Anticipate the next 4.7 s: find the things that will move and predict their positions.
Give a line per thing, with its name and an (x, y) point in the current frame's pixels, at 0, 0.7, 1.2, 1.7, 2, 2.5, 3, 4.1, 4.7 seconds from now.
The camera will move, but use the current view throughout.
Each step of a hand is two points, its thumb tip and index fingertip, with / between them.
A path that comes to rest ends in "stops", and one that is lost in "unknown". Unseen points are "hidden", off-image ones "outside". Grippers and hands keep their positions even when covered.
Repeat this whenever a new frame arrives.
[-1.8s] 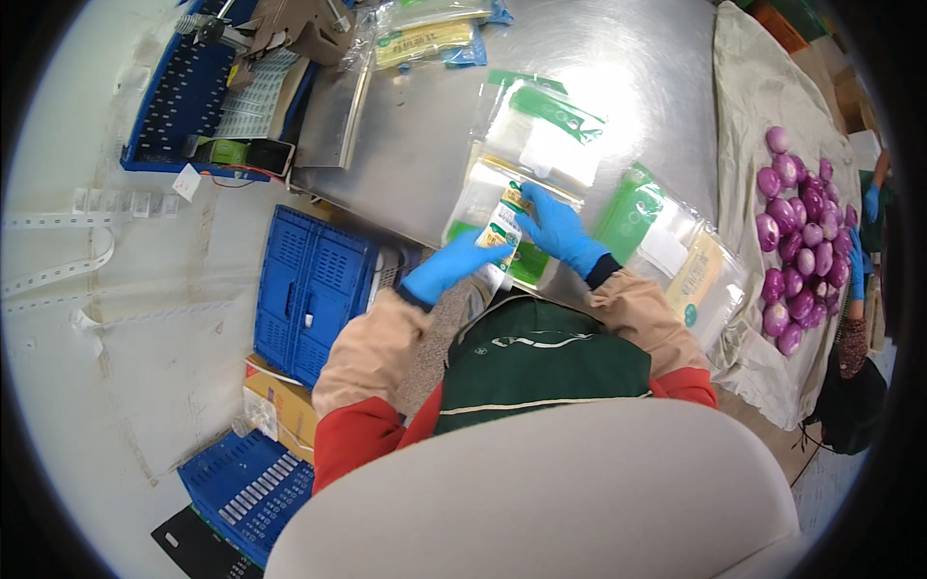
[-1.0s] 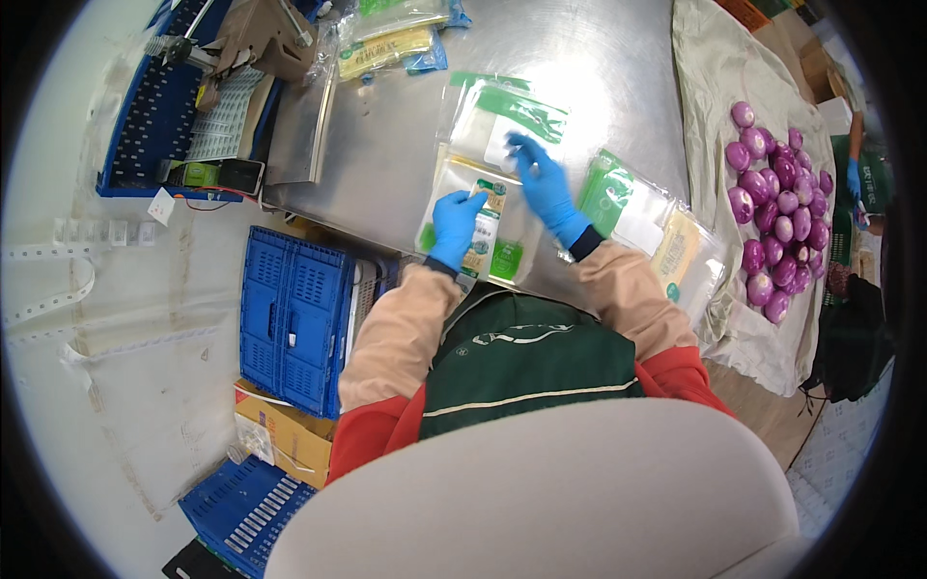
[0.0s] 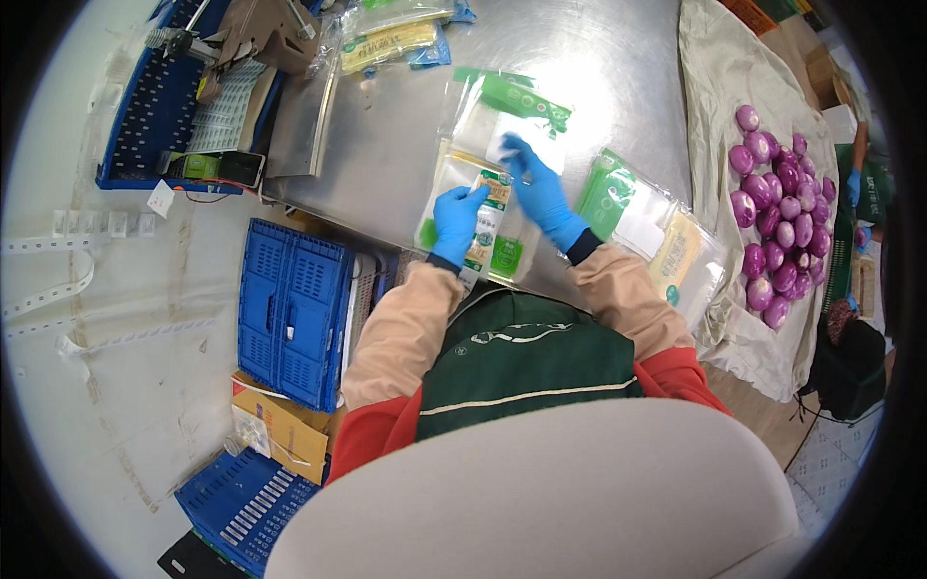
strip of printed sticker labels: (485, 224) (437, 239) (484, 234) (421, 265) (470, 236) (455, 274) (463, 243) (484, 226) (414, 257)
left hand: (481, 195)/(480, 196) (436, 247)/(439, 235) (483, 199)/(481, 204) (418, 268)/(422, 249) (467, 223)/(471, 213) (454, 277)/(460, 266) (464, 226)/(469, 216) (484, 198)/(481, 200) (415, 262)/(416, 241)
right hand: (517, 163)/(516, 141) (515, 196)/(512, 184) (499, 192)/(496, 176) (497, 239)/(497, 227) (570, 131)/(568, 124) (495, 244)/(489, 212) (550, 145)/(546, 143) (525, 161)/(521, 145) (497, 236)/(502, 229)

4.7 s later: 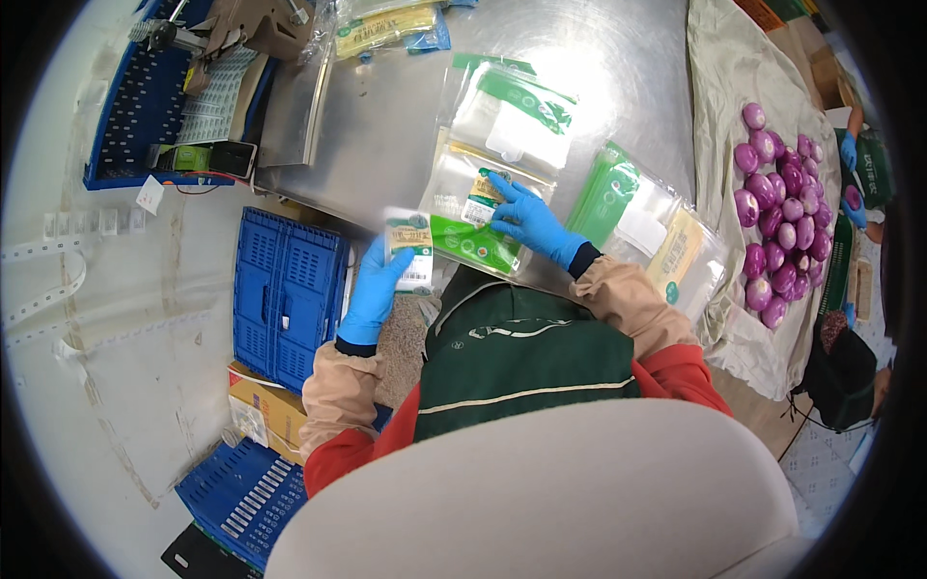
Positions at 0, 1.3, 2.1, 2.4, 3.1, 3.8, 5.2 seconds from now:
strip of printed sticker labels: (410, 250) (459, 235) (384, 246) (437, 251) (426, 258) (481, 230) (419, 254)
left hand: (411, 255)/(412, 233) (458, 227)/(462, 205) (388, 253)/(393, 236) (432, 237)/(438, 225) (426, 264)/(433, 250) (484, 216)/(484, 216) (419, 256)/(426, 238)
right hand: (495, 227)/(501, 220) (560, 120)/(560, 109) (494, 237)/(494, 223) (505, 200)/(503, 197) (495, 239)/(488, 213) (500, 195)/(494, 174) (494, 234)/(492, 219)

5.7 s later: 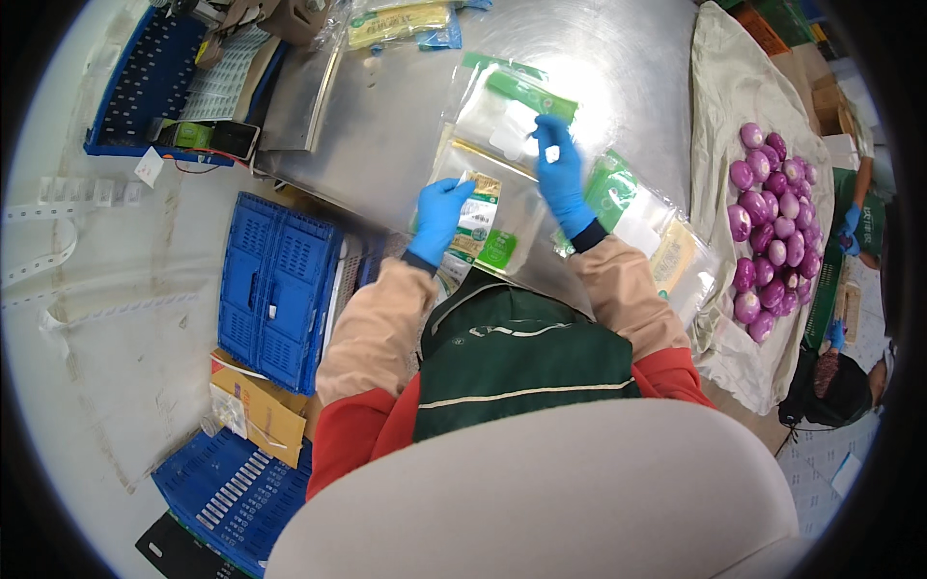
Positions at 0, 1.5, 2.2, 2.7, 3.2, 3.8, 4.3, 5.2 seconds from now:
strip of printed sticker labels: (474, 220) (456, 215) (474, 221) (413, 255) (475, 229) (435, 240) (465, 247) (477, 228)
left hand: (470, 187)/(471, 187) (451, 209)/(455, 208) (485, 204)/(488, 208) (413, 251)/(416, 230) (484, 188)/(480, 196) (436, 232)/(441, 214) (473, 247)/(474, 242) (488, 202)/(481, 208)
right hand: (537, 134)/(538, 121) (514, 181)/(513, 168) (493, 189)/(493, 176) (495, 220)/(495, 216) (495, 186)/(497, 169) (511, 191)/(507, 191) (487, 208)/(488, 185) (495, 193)/(499, 176)

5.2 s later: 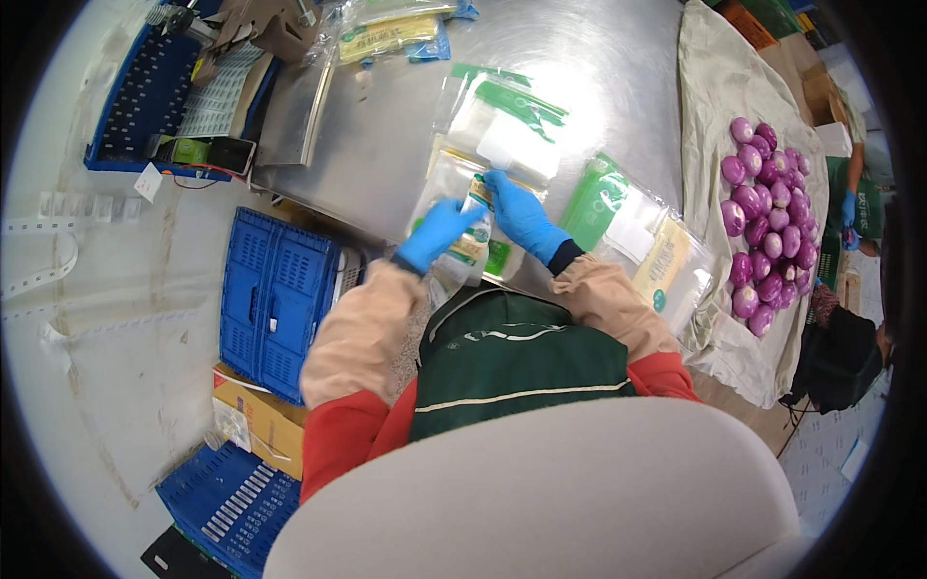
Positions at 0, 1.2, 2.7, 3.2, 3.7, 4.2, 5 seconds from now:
strip of printed sticker labels: (471, 236) (436, 277) (447, 239) (437, 283) (442, 248) (449, 266) (473, 224)
left hand: (480, 210)/(474, 217) (432, 275)/(439, 269) (445, 226)/(451, 215) (442, 283)/(449, 276) (439, 232)/(446, 222) (451, 267)/(457, 265) (479, 187)/(473, 194)
right hand: (487, 201)/(490, 184) (486, 247)/(483, 212) (566, 136)/(565, 126) (485, 238)/(480, 211) (535, 154)/(533, 152) (483, 236)/(484, 202) (498, 175)/(496, 155)

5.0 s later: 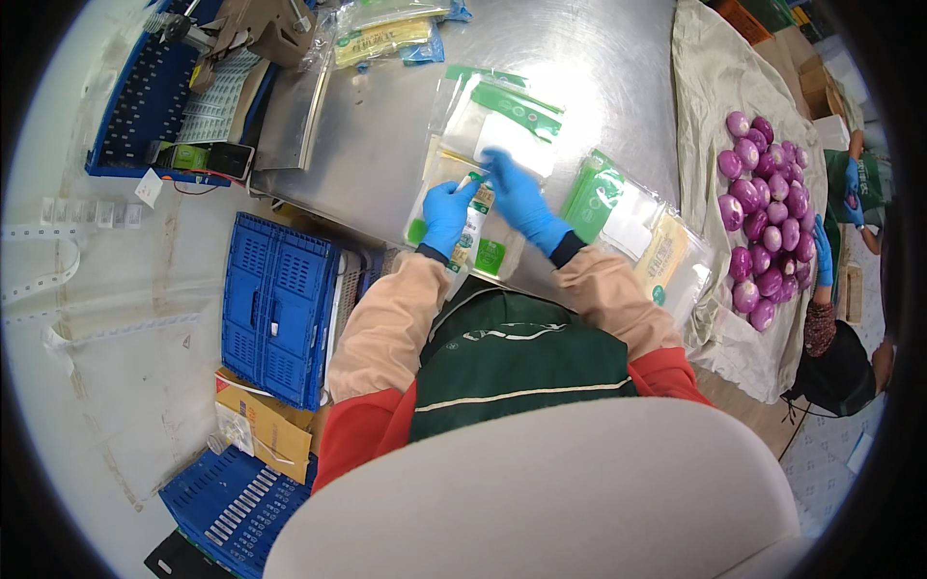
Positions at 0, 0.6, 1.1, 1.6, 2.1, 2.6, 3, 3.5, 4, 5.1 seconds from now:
strip of printed sticker labels: (469, 224) (398, 260) (463, 234) (374, 261) (461, 227) (405, 269) (437, 242) (440, 277) (427, 252) (406, 257)
left hand: (474, 188)/(469, 195) (397, 258)/(402, 241) (475, 202)/(472, 208) (377, 262)/(378, 240) (458, 198)/(459, 201) (409, 280)/(415, 266) (435, 229)/(440, 216) (440, 277)/(447, 272) (424, 241)/(429, 223) (407, 257)/(412, 248)
right hand: (492, 175)/(490, 155) (482, 230)/(481, 219) (486, 195)/(479, 174) (480, 235)/(475, 213) (524, 136)/(522, 121) (479, 252)/(475, 226) (561, 127)/(570, 114) (476, 250)/(473, 213) (496, 193)/(495, 192) (597, 112)/(591, 108)

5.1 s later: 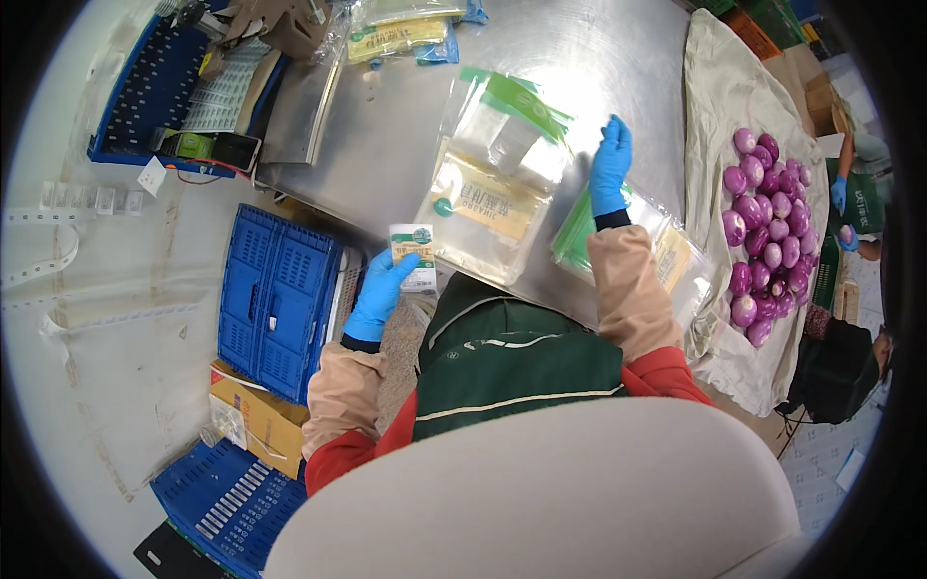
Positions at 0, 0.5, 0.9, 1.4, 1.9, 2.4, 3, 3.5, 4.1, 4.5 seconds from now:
strip of printed sticker labels: (413, 256) (403, 225) (404, 235) (367, 232) (390, 205) hidden hidden hidden hidden hidden
stack of clear bags with green bands: (488, 203) (488, 203) (483, 154) (463, 180) (479, 217) (489, 211) (585, 17) outside stops
left hand: (415, 257)/(420, 248) (407, 227)/(408, 217) (405, 239)/(407, 230) (365, 238)/(370, 226) (389, 209)/(393, 191) (442, 210)/(447, 205) (457, 142)/(461, 141) (462, 130)/(464, 132) (456, 147)/(460, 146) (452, 154)/(457, 152)
right hand: (613, 122)/(606, 118) (540, 102)/(569, 90) (523, 117)/(530, 94) (531, 171)/(529, 159) (511, 208)/(515, 190) (523, 228)/(524, 213) (624, 28)/(618, 21) (618, 38)/(626, 43) (501, 21)/(499, 25) outside

